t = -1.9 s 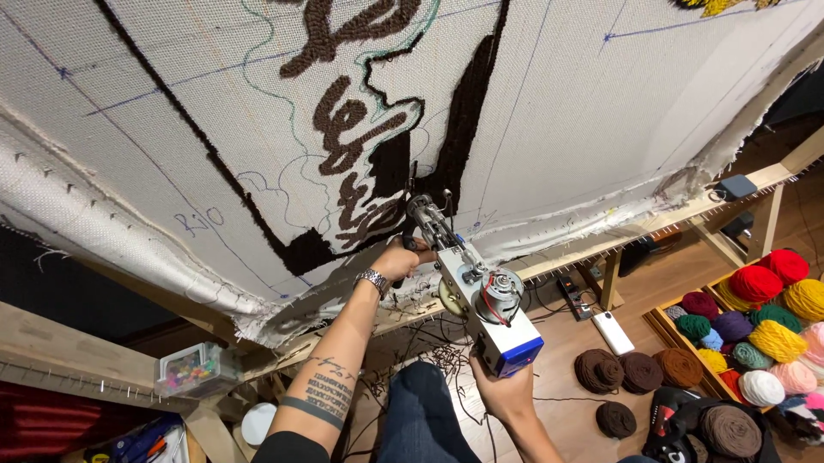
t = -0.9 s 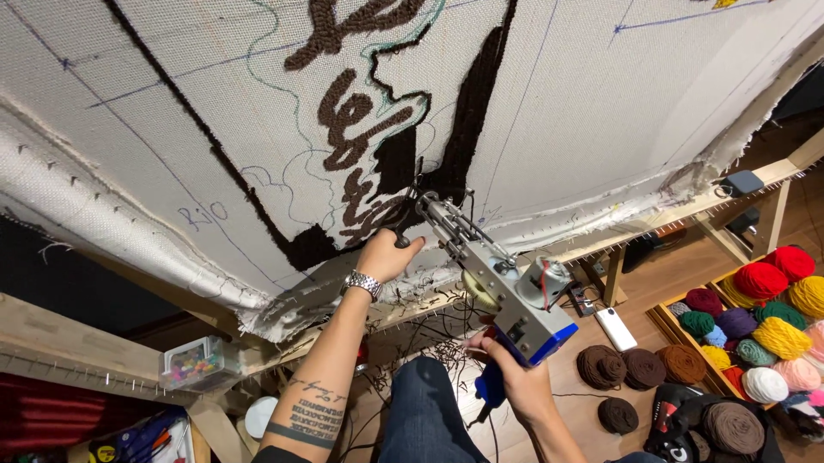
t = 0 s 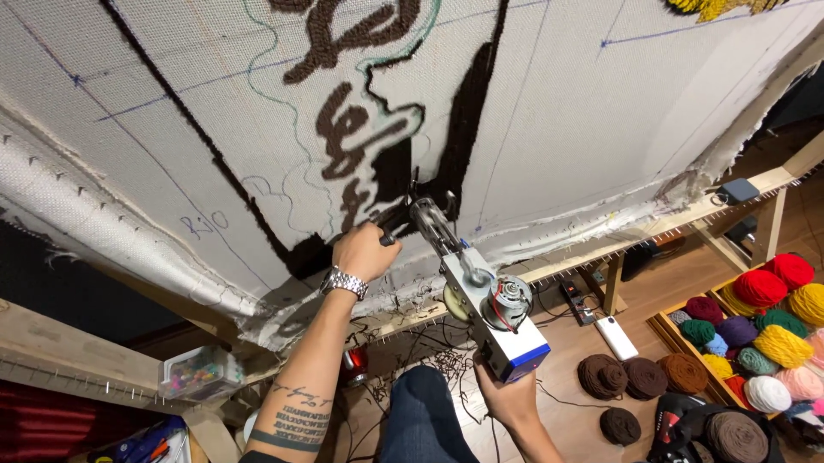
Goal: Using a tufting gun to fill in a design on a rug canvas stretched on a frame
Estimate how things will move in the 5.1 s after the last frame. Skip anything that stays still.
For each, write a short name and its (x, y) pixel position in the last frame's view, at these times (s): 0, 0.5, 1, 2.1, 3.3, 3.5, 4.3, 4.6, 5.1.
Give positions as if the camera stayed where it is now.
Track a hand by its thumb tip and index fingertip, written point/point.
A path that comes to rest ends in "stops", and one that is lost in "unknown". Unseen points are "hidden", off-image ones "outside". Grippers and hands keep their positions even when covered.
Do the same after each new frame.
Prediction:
tufting gun: (483, 292) (483, 284) (484, 280) (487, 265) (496, 250) (499, 251) (582, 313) (594, 323) (605, 327)
left hand: (398, 242)/(382, 254) (397, 235)/(380, 249) (400, 227)/(380, 245) (394, 214)/(377, 229) (388, 189)/(369, 195) (391, 191)/(370, 195) (509, 269)/(509, 278) (520, 280)/(519, 282) (537, 290)/(533, 294)
right hand: (475, 358)/(489, 344) (473, 352)/(486, 333) (475, 352)/(487, 330) (480, 349)/(485, 334) (476, 338)/(479, 333) (481, 344)/(486, 326) (569, 393)/(572, 395) (581, 404)/(584, 401) (596, 413)/(601, 391)

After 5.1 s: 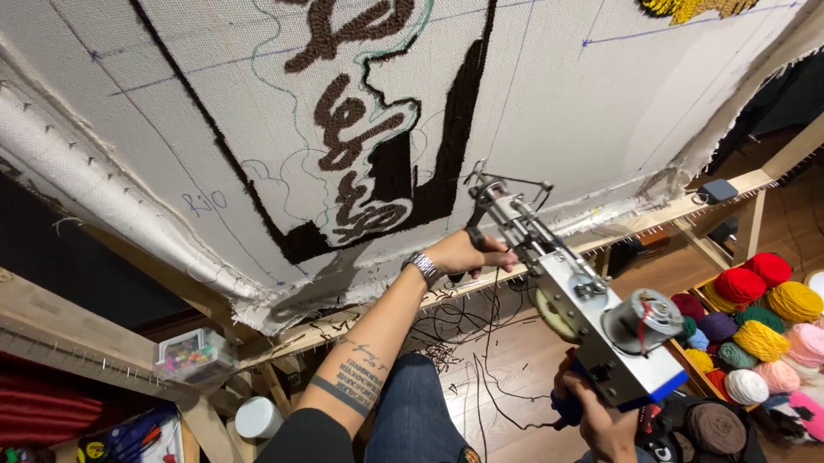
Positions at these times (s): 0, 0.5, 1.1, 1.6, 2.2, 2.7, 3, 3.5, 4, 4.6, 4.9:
tufting gun: (577, 296) (577, 293) (569, 295) (530, 297) (519, 289) (514, 283) (514, 282) (510, 280) (478, 268) (470, 271) (465, 271)
left hand: (515, 261)/(513, 267) (426, 149)/(430, 150) (463, 259)/(451, 233) (470, 266)/(467, 276) (465, 271)/(457, 276) (458, 269)/(445, 264) (448, 260)/(437, 254) (458, 265)/(445, 259) (427, 237)/(403, 246) (410, 229)/(386, 231) (391, 228)/(380, 234)
right hand: (569, 375)/(574, 356) (567, 369)/(574, 353) (569, 378)/(588, 353) (531, 371)/(538, 355) (524, 361)/(533, 347) (516, 351)/(523, 338) (516, 348)/(521, 333) (514, 347)/(523, 343) (477, 326)/(487, 312) (467, 331)/(477, 306) (461, 327)/(471, 312)

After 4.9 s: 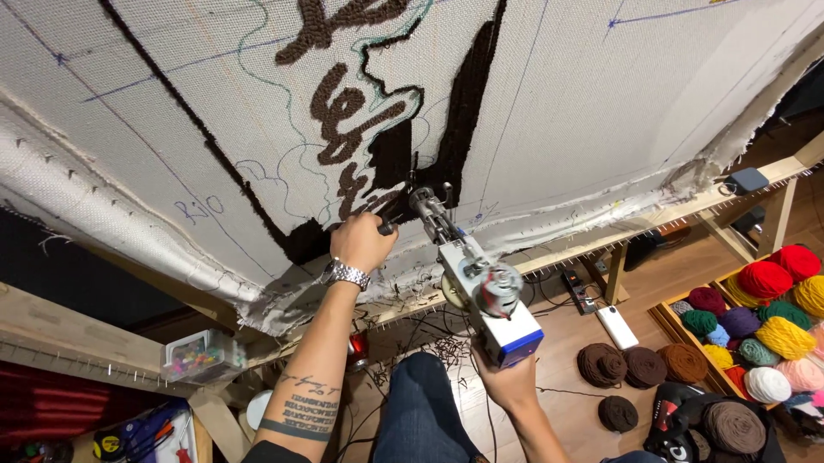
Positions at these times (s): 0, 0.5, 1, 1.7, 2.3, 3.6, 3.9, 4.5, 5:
tufting gun: (478, 282) (480, 281) (483, 282) (483, 270) (486, 264) (488, 250) (492, 245) (497, 237) (536, 268)
left hand: (399, 233)/(386, 239) (398, 231)/(382, 222) (396, 227)/(380, 219) (393, 216)/(378, 226) (393, 207)/(376, 200) (384, 187)/(365, 202) (384, 181)/(366, 193) (382, 171)/(363, 187) (448, 232)/(459, 220)
right hand: (473, 343)/(484, 327) (473, 347)/(483, 341) (474, 345)/(486, 328) (475, 341)/(489, 323) (475, 339)/(487, 324) (476, 333)/(482, 324) (480, 330)/(488, 314) (482, 326)/(488, 312) (531, 366)/(551, 337)

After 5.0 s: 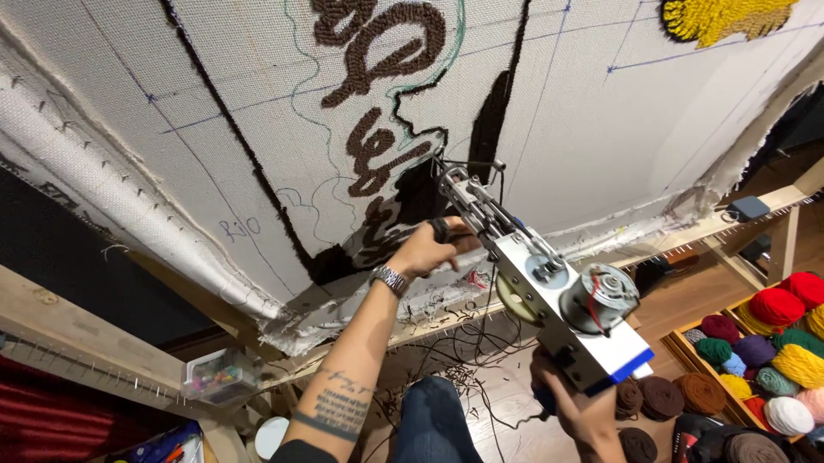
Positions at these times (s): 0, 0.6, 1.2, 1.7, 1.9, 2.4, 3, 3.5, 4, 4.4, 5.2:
tufting gun: (546, 279) (625, 309) (573, 321) (587, 318) (592, 318) (590, 319) (590, 319) (584, 318) stops
left hand: (464, 245)/(474, 235) (540, 272)/(544, 270) (507, 301)/(513, 298) (437, 225)/(442, 232) (444, 222)/(446, 225) (465, 255)/(460, 258) (457, 252)/(457, 256) (445, 224)/(440, 232) (458, 272)/(460, 275) (443, 224)/(439, 225) (466, 270)/(468, 263)
right hand: (545, 375)/(563, 348) (607, 394)/(609, 361) (575, 403)/(577, 382) (581, 396)/(578, 364) (585, 397)/(587, 365) (583, 398)/(582, 367) (585, 400)/(584, 368) (580, 401)/(581, 368) (581, 402)/(583, 370) (579, 401)/(580, 368) (582, 405)/(584, 381)

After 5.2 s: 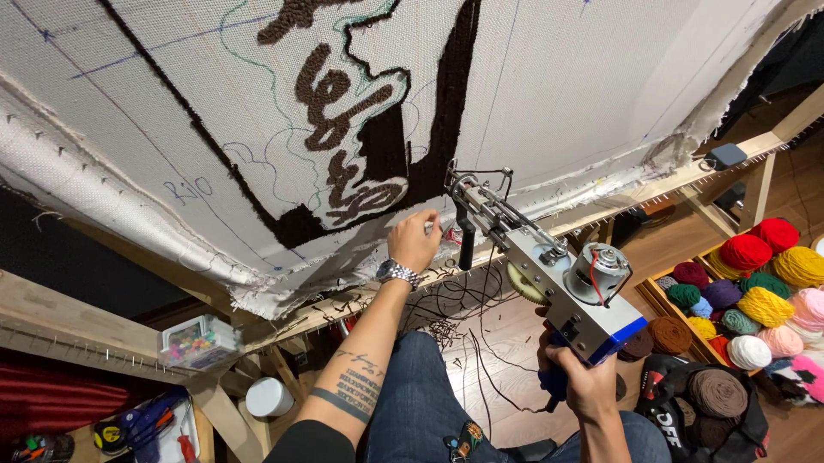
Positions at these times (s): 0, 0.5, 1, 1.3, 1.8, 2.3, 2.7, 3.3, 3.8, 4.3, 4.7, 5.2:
tufting gun: (550, 268) (540, 270) (539, 269) (543, 267) (539, 266) (511, 265) (508, 262) (475, 246) (466, 244) stops
left hand: (439, 224)/(441, 217) (475, 250)/(467, 262) (478, 254)/(460, 260) (480, 262)/(466, 260) (478, 259)/(468, 262) (453, 254)/(449, 251) (452, 249)/(451, 249) (427, 222)/(421, 234) (392, 210)/(379, 224) (384, 203)/(369, 218) (382, 197)/(365, 210) (382, 187)/(366, 204)
right hand: (548, 350)/(551, 327) (551, 354)/(543, 328) (552, 355)/(544, 326) (554, 353)/(547, 326) (550, 349)/(538, 322) (522, 339)/(520, 333) (516, 334)/(516, 320) (480, 311)/(489, 297) (463, 306)/(478, 286) (460, 311)/(481, 287) (460, 309)/(475, 293) (458, 308)/(473, 294)

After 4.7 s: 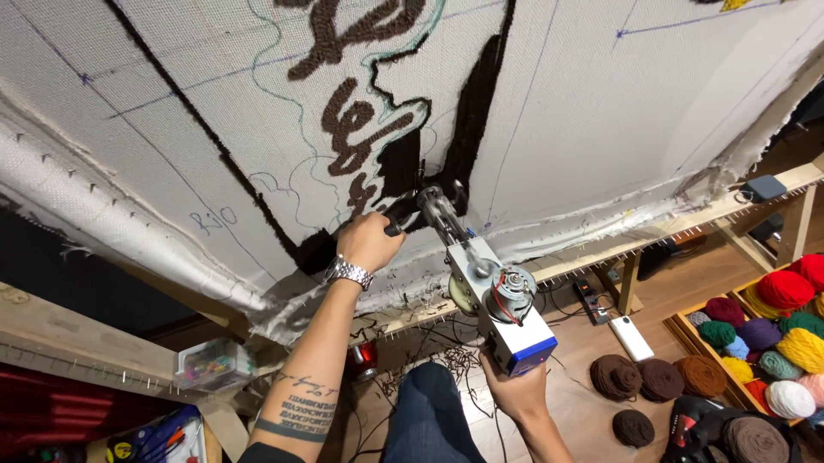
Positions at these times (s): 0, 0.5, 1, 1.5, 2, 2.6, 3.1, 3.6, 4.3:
tufting gun: (488, 283) (489, 280) (491, 283) (490, 281) (494, 278) (492, 268) (492, 261) (495, 255) (497, 249)
left hand: (403, 232)/(385, 246) (404, 222)/(387, 240) (401, 224)/(387, 241) (399, 228)/(387, 242) (403, 218)/(383, 232) (394, 212)/(379, 222) (388, 205)/(372, 221) (392, 196)/(376, 203) (389, 184)/(372, 175)
right hand: (481, 354)/(497, 337) (480, 353)/(495, 337) (481, 352)/(495, 335) (485, 352)/(502, 333) (485, 349)/(498, 335) (483, 347)/(498, 326) (481, 342)/(495, 319) (482, 341)/(492, 320) (479, 338)/(486, 322)

